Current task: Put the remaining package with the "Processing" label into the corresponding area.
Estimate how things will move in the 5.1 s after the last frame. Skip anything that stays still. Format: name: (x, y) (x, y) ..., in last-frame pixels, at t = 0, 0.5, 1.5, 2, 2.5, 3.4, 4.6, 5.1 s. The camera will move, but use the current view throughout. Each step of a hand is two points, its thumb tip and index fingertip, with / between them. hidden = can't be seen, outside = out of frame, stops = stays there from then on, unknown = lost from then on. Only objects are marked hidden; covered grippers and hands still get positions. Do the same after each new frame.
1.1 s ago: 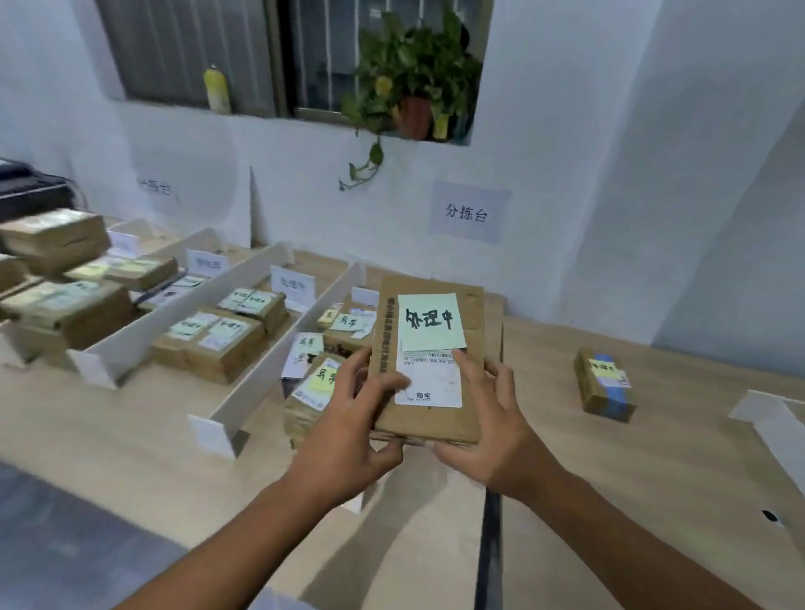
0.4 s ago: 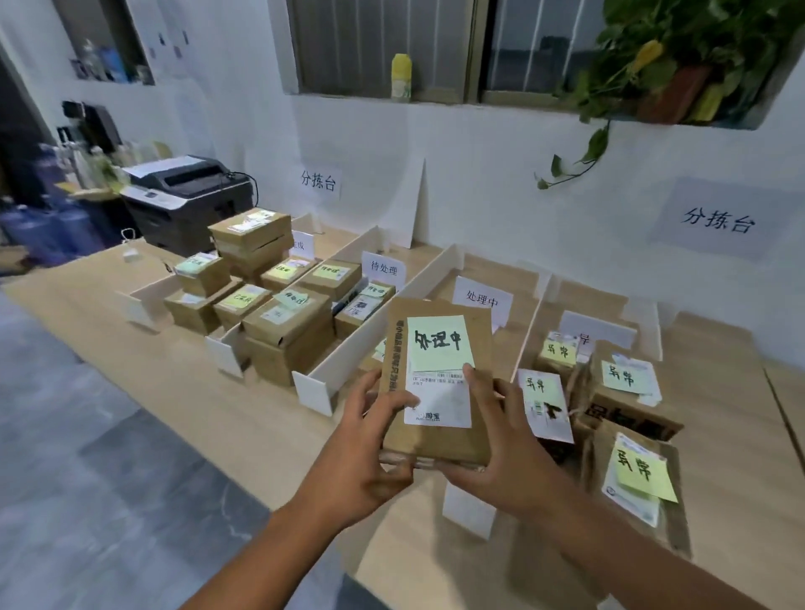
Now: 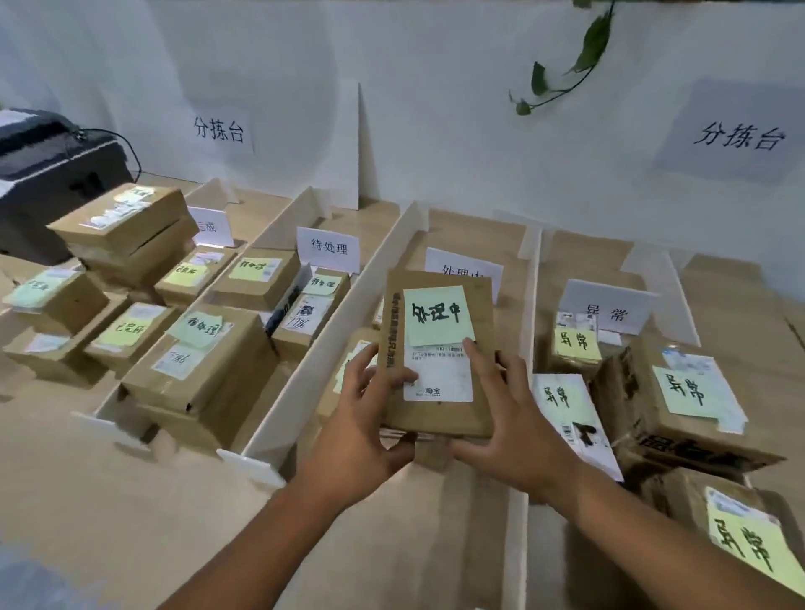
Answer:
flat cardboard box with green note: (436, 353) (447, 305) stops
left hand: (420, 443)/(417, 379) (422, 351)/(428, 307) outside unknown
right hand: (442, 441)/(470, 337) (436, 348)/(463, 295) outside unknown

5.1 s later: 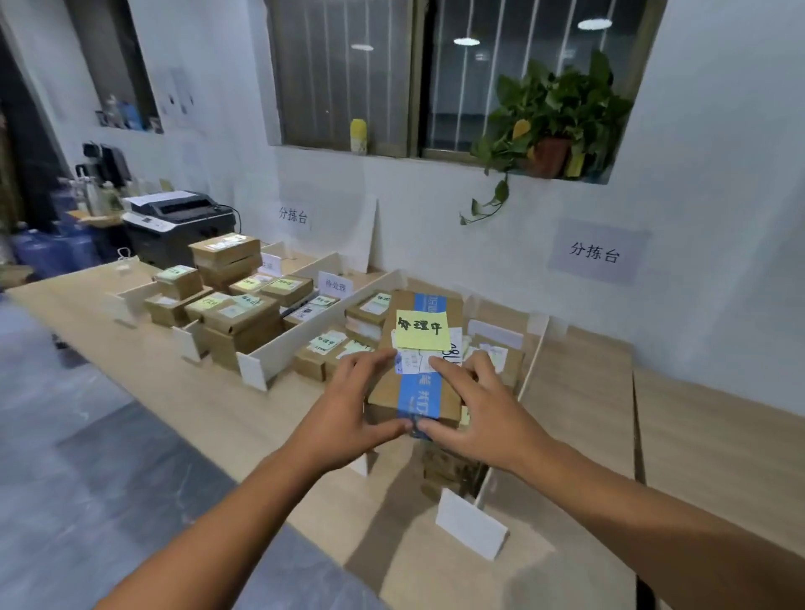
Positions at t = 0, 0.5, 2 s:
small cardboard box with blue tape and yellow note: (419, 358) (236, 337) (284, 397)
left hand: (411, 425)/(396, 351) (201, 376)/(196, 324) (249, 418)/(261, 384)
right hand: (421, 425)/(434, 352) (201, 373)/(234, 330) (253, 414)/(281, 394)

